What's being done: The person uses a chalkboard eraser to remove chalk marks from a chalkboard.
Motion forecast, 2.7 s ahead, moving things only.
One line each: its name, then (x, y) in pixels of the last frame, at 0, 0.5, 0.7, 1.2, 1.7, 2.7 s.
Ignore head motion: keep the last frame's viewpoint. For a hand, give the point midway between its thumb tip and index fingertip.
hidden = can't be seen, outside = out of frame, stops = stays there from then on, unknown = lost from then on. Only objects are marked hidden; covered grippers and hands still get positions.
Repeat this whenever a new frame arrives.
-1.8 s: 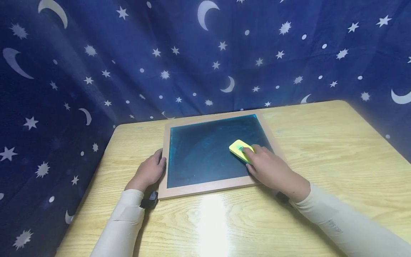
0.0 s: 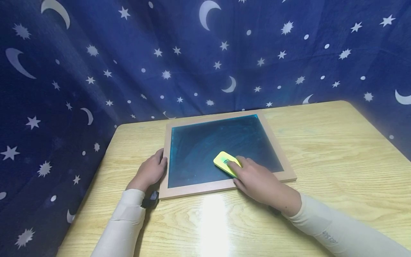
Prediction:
yellow chalkboard eraser: (228, 163) (238, 148) (247, 139) (273, 127) (287, 126) hidden
right hand: (233, 172) (243, 154) (251, 144) (278, 129) (285, 126) unknown

